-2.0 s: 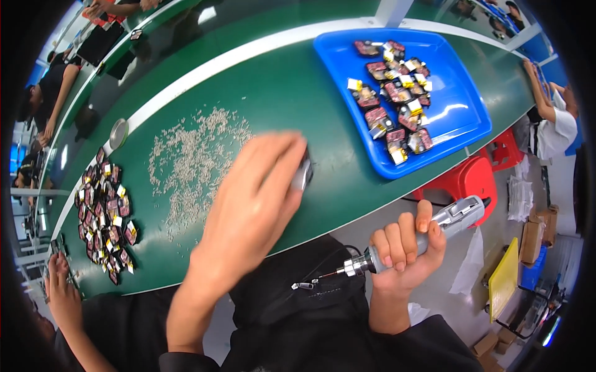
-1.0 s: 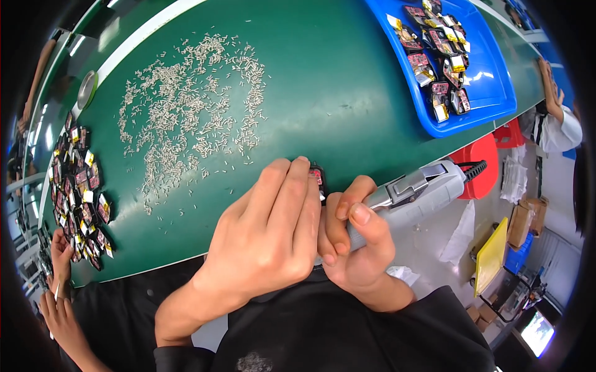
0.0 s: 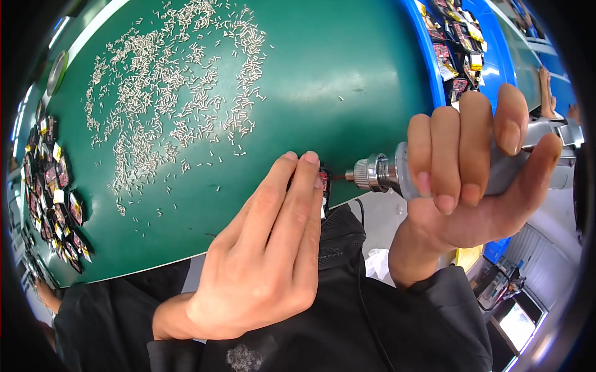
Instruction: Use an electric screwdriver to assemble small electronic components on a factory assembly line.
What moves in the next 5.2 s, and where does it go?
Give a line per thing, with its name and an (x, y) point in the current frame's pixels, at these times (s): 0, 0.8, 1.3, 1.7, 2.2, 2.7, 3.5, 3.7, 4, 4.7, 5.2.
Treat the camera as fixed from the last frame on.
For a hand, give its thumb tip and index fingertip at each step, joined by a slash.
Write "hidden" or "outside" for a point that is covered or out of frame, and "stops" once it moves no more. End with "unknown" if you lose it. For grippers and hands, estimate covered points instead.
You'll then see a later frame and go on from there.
silver electric screwdriver: (470, 167) (468, 186) (446, 169) (436, 166) (442, 176) (459, 235) (460, 247) (486, 244) (504, 225) (499, 210) (487, 224)
small black and red circuit module: (322, 186) (126, 171) (67, 168) stops
left hand: (288, 214)/(305, 179) (308, 227)/(313, 185) (71, 203)/(52, 183) (84, 106)/(83, 92) (94, 144)/(90, 148) (274, 257)/(287, 251) (283, 248)/(280, 247) (291, 239)/(284, 240) (296, 233)/(296, 241) (436, 68)/(457, 42) outside
right hand: (547, 139)/(507, 146) (537, 204)/(512, 178) (475, 148)/(457, 154) (456, 140)/(436, 148) (460, 153)/(440, 163) (544, 211)/(528, 227) (542, 233)/(522, 240) (543, 235)/(520, 242) (518, 228)/(489, 228) (512, 194)/(498, 197) (498, 211)/(485, 215)

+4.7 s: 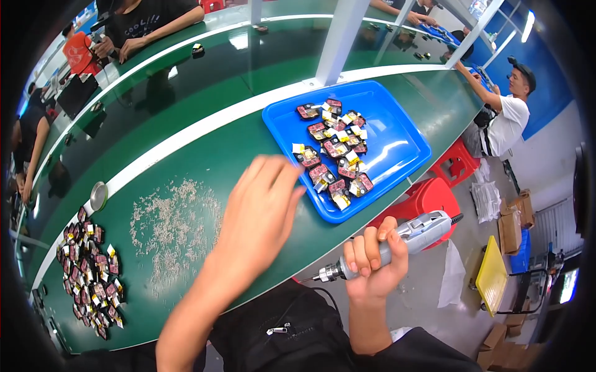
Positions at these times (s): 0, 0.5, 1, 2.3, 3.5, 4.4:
silver electric screwdriver: (391, 246) (401, 260) (405, 261) (328, 278) (313, 266) (307, 247)
small black and red circuit module: (308, 111) (314, 110) hidden (253, 267) (267, 272) (272, 276)
left hand: (296, 192)/(299, 171) (299, 129)/(307, 118) (308, 110)/(304, 106) (240, 279)/(247, 260) (257, 295)/(255, 273) (259, 290)/(259, 274)
right hand: (397, 229)/(385, 239) (406, 246)/(395, 255) (405, 251)/(396, 258) (328, 267)/(320, 274) (312, 268)/(301, 273) (334, 205)/(309, 233)

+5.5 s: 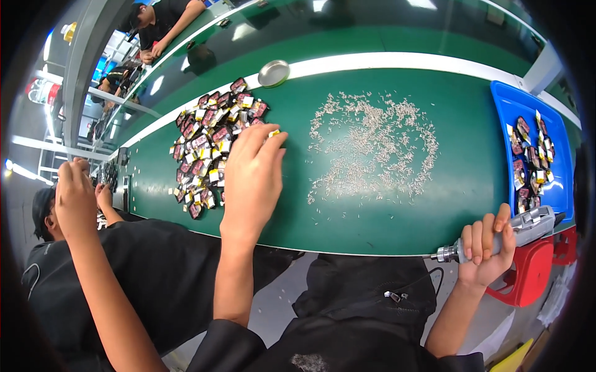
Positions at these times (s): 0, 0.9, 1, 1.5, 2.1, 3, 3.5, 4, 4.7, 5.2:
silver electric screwdriver: (498, 237) (498, 242) (496, 245) (495, 256) (490, 275) (514, 266) (529, 286) (524, 299) (487, 272) (483, 260)
small black and red circuit module: (522, 126) (522, 126) (522, 126) (522, 126) (522, 126) (522, 126) (522, 126) (517, 129) (446, 229) (445, 235)
tiny silver screw: hidden hidden hidden (390, 250) (402, 269) hidden hidden hidden hidden hidden
left hand: (274, 150)/(279, 133) (300, 159)/(299, 157) (297, 165)/(296, 169) (381, 241)/(383, 238) (398, 261)/(406, 275) (424, 266)/(422, 272) (513, 143)/(522, 134) (507, 124)/(513, 118) (425, 235)/(444, 216) (422, 244)/(438, 225)
right hand: (512, 223)/(502, 229) (514, 230)/(502, 234) (514, 230)/(503, 233) (525, 238)/(513, 243) (541, 263)/(527, 265) (528, 261)/(519, 263) (543, 278)/(535, 280) (537, 292)/(530, 293) (495, 262)/(487, 267) (476, 256)/(468, 259)

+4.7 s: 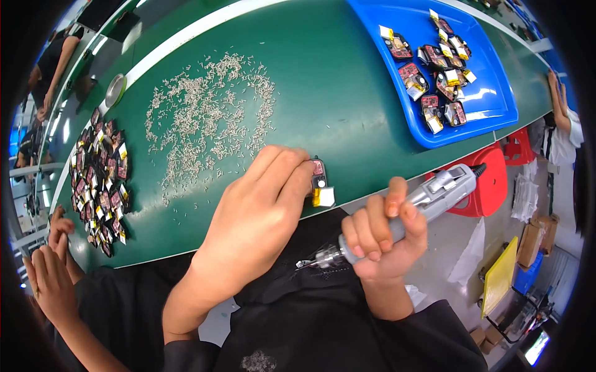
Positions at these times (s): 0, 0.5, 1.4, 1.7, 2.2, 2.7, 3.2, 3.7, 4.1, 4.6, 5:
silver electric screwdriver: (400, 219) (388, 205) (420, 143) (462, 159) (467, 174) (407, 169) (401, 173) (404, 171) (427, 205) (378, 238) (397, 231)
small black and red circuit module: (319, 180) (324, 187) (331, 192) (313, 208) (317, 205) (118, 174) hidden hidden hidden hidden hidden
left hand: (294, 196)/(307, 166) (298, 207)/(307, 178) (302, 209)/(315, 180) (293, 229)/(308, 195) (285, 222)/(295, 192) (116, 180)/(102, 164) (150, 163)/(148, 157) (158, 171)/(151, 168) (270, 240)/(262, 236) (252, 257)/(266, 257) (276, 243)/(277, 248)
right hand: (410, 202)/(398, 212) (374, 203)/(363, 209) (487, 108)/(433, 128) (349, 175)/(359, 180) (479, 157)/(460, 160) (425, 141)/(414, 150) (423, 146)/(412, 154) (420, 142)/(415, 150) (476, 174)/(464, 186) (476, 198)/(442, 216) (469, 213)/(438, 223)

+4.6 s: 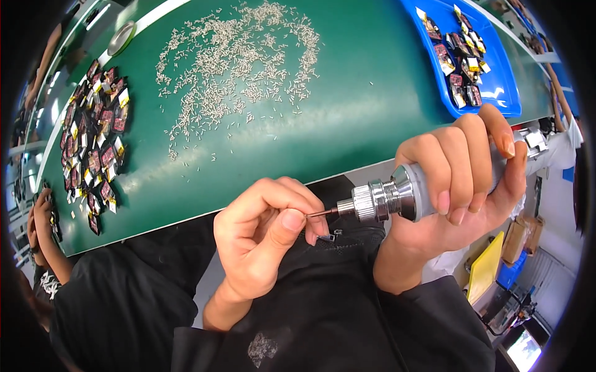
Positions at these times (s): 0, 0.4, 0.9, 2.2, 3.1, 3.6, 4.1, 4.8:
silver electric screwdriver: (447, 181) (468, 171) (495, 172) (484, 188) (477, 185) (459, 178) (434, 169) (427, 156)
small black and red circuit module: (431, 28) (431, 28) (431, 28) hidden hidden (363, 112) (341, 130) (358, 136)
left hand: (300, 211)/(311, 212) (316, 199)/(317, 205) (360, 129)/(373, 102) (433, 35)/(434, 25) (423, 41)/(426, 32) (348, 146)/(365, 99) (322, 148)/(344, 114) (338, 159)/(352, 131)
right hand: (524, 145)/(508, 154) (520, 157)/(502, 163) (515, 161)/(506, 162) (502, 171)/(497, 174) (494, 171)/(487, 174) (480, 159)/(473, 162) (432, 166)/(422, 172) (402, 156)/(395, 161)

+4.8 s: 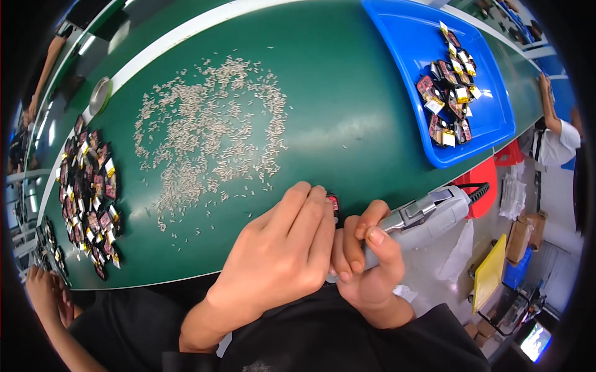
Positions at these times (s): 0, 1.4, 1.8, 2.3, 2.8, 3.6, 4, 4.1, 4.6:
silver electric screwdriver: (400, 225) (412, 199) (425, 211) (416, 189) (404, 186) (445, 236) (432, 262) (431, 259) (435, 256)
small black and red circuit module: (332, 206) (332, 220) (211, 224) (108, 219) hidden hidden hidden hidden hidden
tiny silver screw: hidden hidden hidden hidden hidden (290, 254) (287, 273) (286, 278) (304, 260)
left hand: (313, 228)/(325, 204) (305, 245)/(317, 219) (313, 257)/(323, 222) (113, 223)/(96, 205) (146, 182)/(143, 173) (279, 251)/(275, 251) unknown
right hand: (373, 229)/(368, 231) (495, 170)/(441, 193) (480, 222)/(462, 203) (439, 163)/(426, 171) (426, 162)/(414, 172) (494, 203)/(478, 218) (514, 239)/(490, 254) (513, 235)/(491, 248) (512, 235)/(486, 248)

